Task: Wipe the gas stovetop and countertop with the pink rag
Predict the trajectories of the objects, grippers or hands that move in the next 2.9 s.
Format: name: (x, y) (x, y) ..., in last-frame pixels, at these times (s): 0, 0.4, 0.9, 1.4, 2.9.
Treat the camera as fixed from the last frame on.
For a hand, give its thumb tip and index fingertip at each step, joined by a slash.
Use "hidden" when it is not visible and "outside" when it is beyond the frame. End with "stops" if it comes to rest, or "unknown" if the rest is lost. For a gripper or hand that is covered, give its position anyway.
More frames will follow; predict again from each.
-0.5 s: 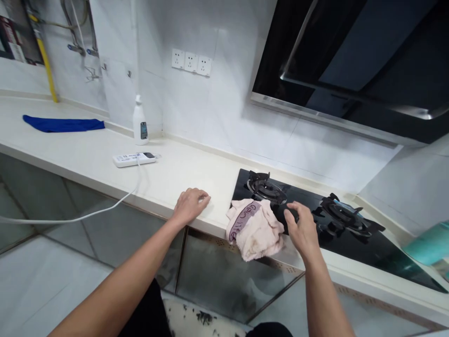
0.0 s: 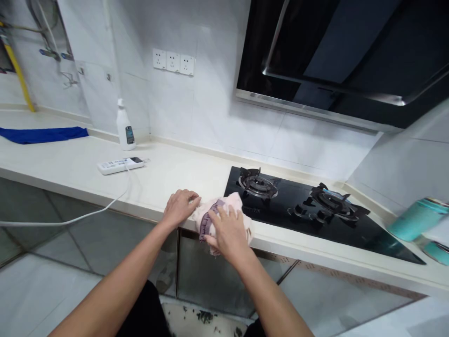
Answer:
pink rag with purple band: (223, 221) (256, 230) (371, 262) (342, 253) (231, 205)
right hand: (207, 238)/(210, 212) (256, 249)/(248, 231) (374, 278)/(373, 259) (342, 268)/(339, 251) (226, 207)/(227, 196)

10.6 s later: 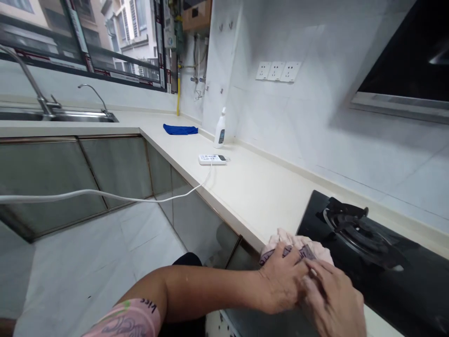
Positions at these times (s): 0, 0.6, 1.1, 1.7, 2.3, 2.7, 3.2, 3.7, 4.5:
pink rag with purple band: (296, 253) (286, 265) stops
white charging cable: (158, 200) (157, 199) (160, 186) (164, 168) (142, 164) (159, 190) (180, 186) (171, 190) (169, 200)
left hand: (305, 301)/(315, 278) (222, 160)/(217, 158) unknown
right hand: (310, 282)/(310, 266) (296, 278)/(297, 260) (293, 275)/(297, 259) (292, 274)/(297, 258) (294, 276)/(298, 259) (296, 280)/(296, 261) (293, 275)/(298, 259) stops

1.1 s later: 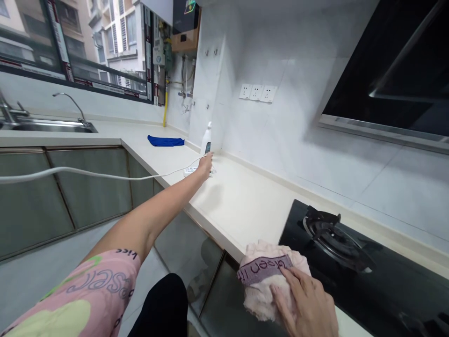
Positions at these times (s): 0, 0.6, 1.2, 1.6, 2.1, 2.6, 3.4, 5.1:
white charging cable: (141, 201) (147, 182) (122, 178) (140, 205) (164, 200) (154, 205) (151, 216) (136, 208)

